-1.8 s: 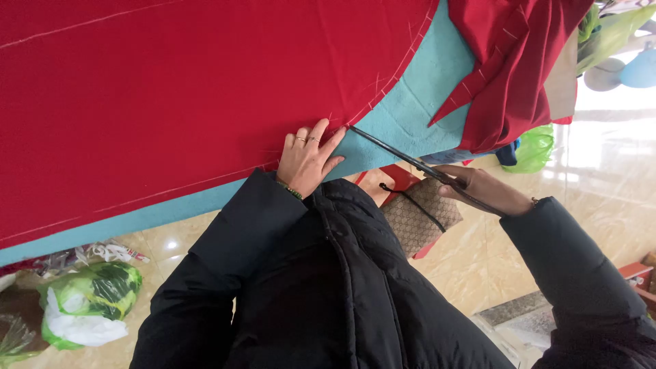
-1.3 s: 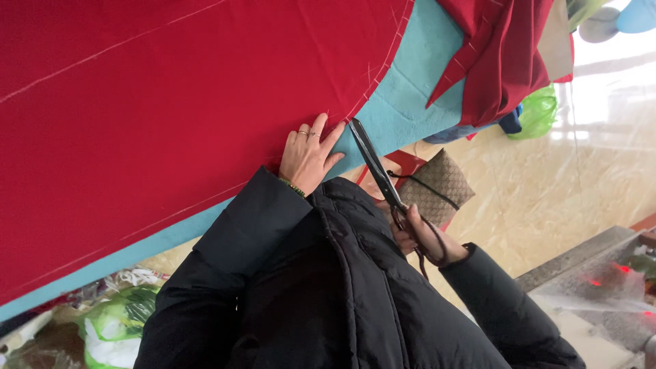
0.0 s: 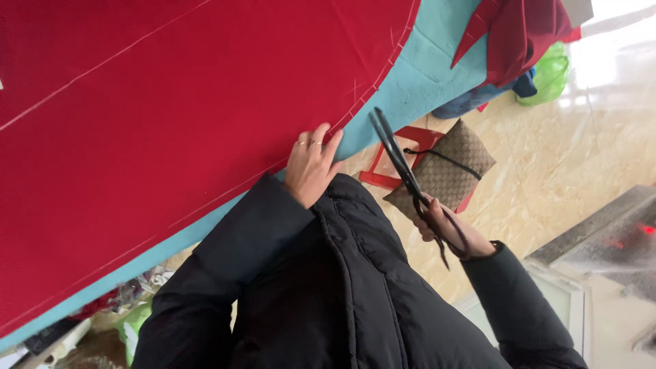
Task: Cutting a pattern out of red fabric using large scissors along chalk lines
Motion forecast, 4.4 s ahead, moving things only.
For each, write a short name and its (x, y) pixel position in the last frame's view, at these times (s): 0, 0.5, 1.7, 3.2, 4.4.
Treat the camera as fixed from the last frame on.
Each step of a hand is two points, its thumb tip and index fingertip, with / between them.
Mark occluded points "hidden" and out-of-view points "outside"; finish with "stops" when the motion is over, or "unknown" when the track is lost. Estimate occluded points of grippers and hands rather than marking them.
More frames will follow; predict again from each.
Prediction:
large black tailor's scissors: (414, 190) (441, 163) (450, 139) (392, 194) (398, 196)
left hand: (339, 161)/(340, 130) (354, 154)/(349, 127) (368, 142)/(355, 115) (347, 148)/(346, 115) (315, 175)/(313, 151)
right hand: (430, 199)/(404, 206) (456, 165)/(433, 173) (464, 142)/(435, 137) (409, 200)/(380, 205) (416, 209)/(396, 215)

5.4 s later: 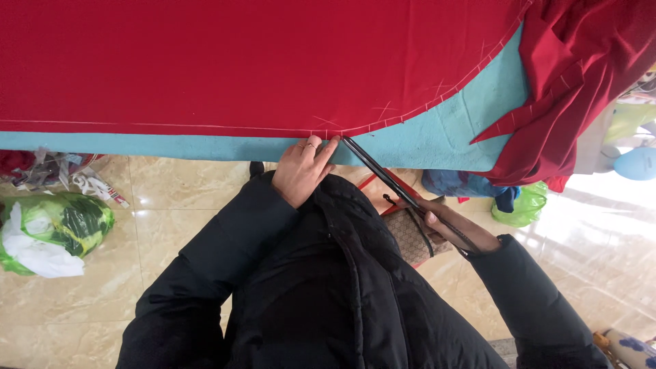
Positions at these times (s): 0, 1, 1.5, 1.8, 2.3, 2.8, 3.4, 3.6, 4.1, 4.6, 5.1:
large black tailor's scissors: (412, 201) (413, 197) (357, 225) (324, 223) (307, 218) (303, 216) (305, 233) (310, 230) (337, 223) (351, 216) (348, 222)
left hand: (335, 163)/(339, 137) (332, 161)/(340, 133) (307, 165)/(320, 144) (292, 169)/(307, 154) (289, 167)/(304, 155) (290, 168)/(299, 155) (285, 162)/(299, 150) (286, 157)/(301, 138) (290, 156)/(304, 132) stops
right hand: (426, 209)/(402, 201) (413, 211)/(403, 200) (373, 241)/(344, 236) (327, 241)/(304, 225) (305, 235)/(286, 222) (301, 235)/(282, 223) (314, 250)/(290, 234) (320, 248)/(294, 237) (338, 235)/(324, 229) (351, 222)/(340, 222) (355, 230)/(337, 233)

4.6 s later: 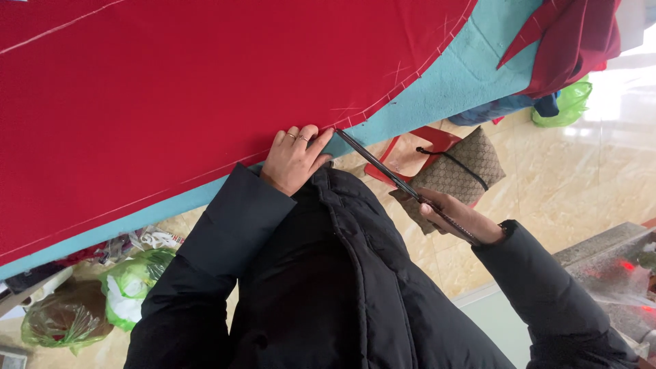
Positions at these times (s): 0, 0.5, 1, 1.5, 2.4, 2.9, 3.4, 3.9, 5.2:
large black tailor's scissors: (410, 192) (408, 198) (348, 221) (320, 224) (310, 220) (352, 233) (413, 196) (502, 151) (592, 19)
left hand: (330, 152)/(333, 128) (328, 154)/(335, 129) (311, 162)/(327, 135) (311, 154)/(329, 128) (310, 158)/(330, 130) (310, 151)/(328, 128) (356, 142)/(371, 109) (403, 101)/(416, 65) (475, 22)/outside
right hand: (414, 197)/(401, 200) (419, 203)/(401, 210) (363, 233)/(332, 229) (325, 236)/(302, 225) (314, 232)/(291, 229) (362, 254)/(333, 231) (427, 221)/(388, 201) (528, 167)/(481, 157) (633, 23)/(583, 28)

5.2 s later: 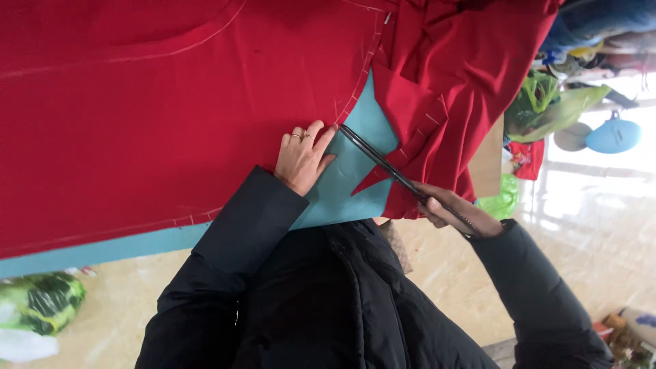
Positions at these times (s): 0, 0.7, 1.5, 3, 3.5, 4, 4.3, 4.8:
large black tailor's scissors: (410, 186) (433, 158) (436, 156) (360, 202) (404, 190) (445, 132) (455, 110) (461, 95)
left hand: (332, 155)/(335, 128) (336, 149)/(336, 129) (338, 149)/(339, 128) (328, 154)/(332, 127) (338, 150)/(338, 119) (361, 130)/(351, 102) (360, 127)/(352, 101) (359, 125)/(354, 98)
right hand: (433, 202)/(408, 188) (439, 171)/(423, 151) (440, 174)/(428, 150) (361, 220)/(353, 208) (418, 199)/(398, 191) (467, 146)/(441, 136) (477, 121)/(447, 108) (476, 115)/(444, 93)

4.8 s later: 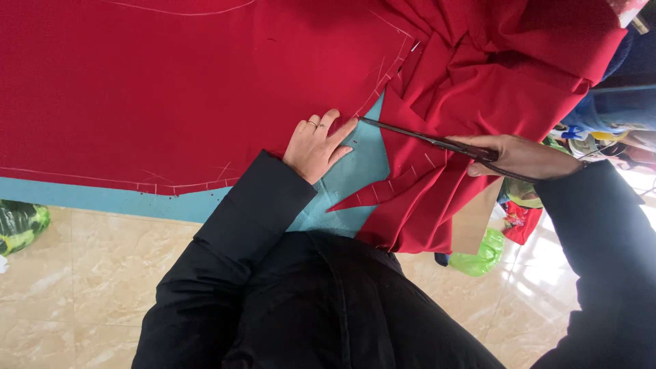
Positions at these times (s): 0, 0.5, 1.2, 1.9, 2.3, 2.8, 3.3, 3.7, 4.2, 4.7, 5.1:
large black tailor's scissors: (461, 149) (459, 157) (422, 183) (370, 207) (367, 208) (371, 210) (380, 214) (380, 220) (374, 224) (339, 239) (337, 241)
red fabric pattern piece with chalk lines: (179, 90) (179, 90) (179, 90) (179, 90) (179, 90) (179, 90) (176, 85) (176, 85) (158, 81) (94, 84) (45, 121)
left hand: (352, 146)/(355, 119) (353, 145)/(353, 119) (344, 127)/(351, 117) (338, 132)/(352, 119) (337, 131)/(351, 120) (339, 126)/(350, 120) (329, 118)/(334, 117) (295, 136)/(297, 134) (219, 154)/(223, 158) (82, 176)/(86, 150) (236, 197)/(237, 172)
right hand: (470, 173)/(446, 142) (465, 176)/(449, 161) (451, 194)/(417, 199) (380, 225)/(355, 216) (376, 223)/(350, 218) (384, 223)/(354, 217) (395, 235)/(366, 224) (394, 240)/(366, 228) (386, 241)/(359, 225) (352, 266)/(328, 240) (357, 262)/(341, 245)

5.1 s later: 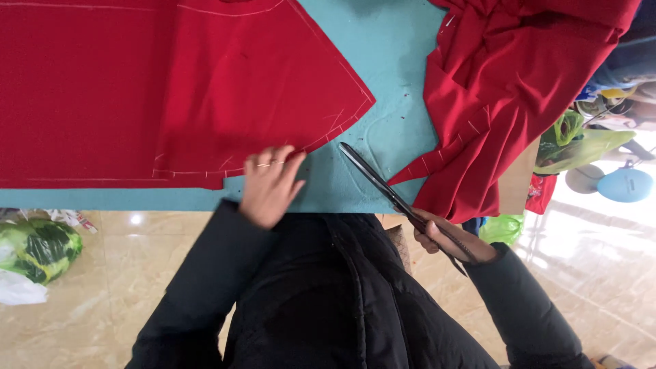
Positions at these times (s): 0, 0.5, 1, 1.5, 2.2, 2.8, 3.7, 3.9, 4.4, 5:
large black tailor's scissors: (404, 207) (411, 189) (414, 175) (416, 172) (404, 192) (335, 222) (318, 218) (319, 221) (351, 214) (432, 171)
left hand: (301, 179)/(303, 154) (327, 163)/(321, 143) (322, 159)/(322, 142) (322, 158)/(323, 142) (320, 160)/(323, 143) (309, 163)/(320, 141) (310, 161)/(320, 138) (310, 160)/(321, 138) (309, 163)/(321, 139) (357, 149)/(352, 119)
right hand: (430, 222)/(406, 212) (438, 199)/(411, 191) (433, 186)/(409, 175) (431, 186)/(408, 172) (423, 196)/(399, 213) (346, 239)/(321, 228) (321, 239)/(305, 231) (324, 243)/(308, 232) (366, 235)/(340, 219) (454, 182)/(431, 176)

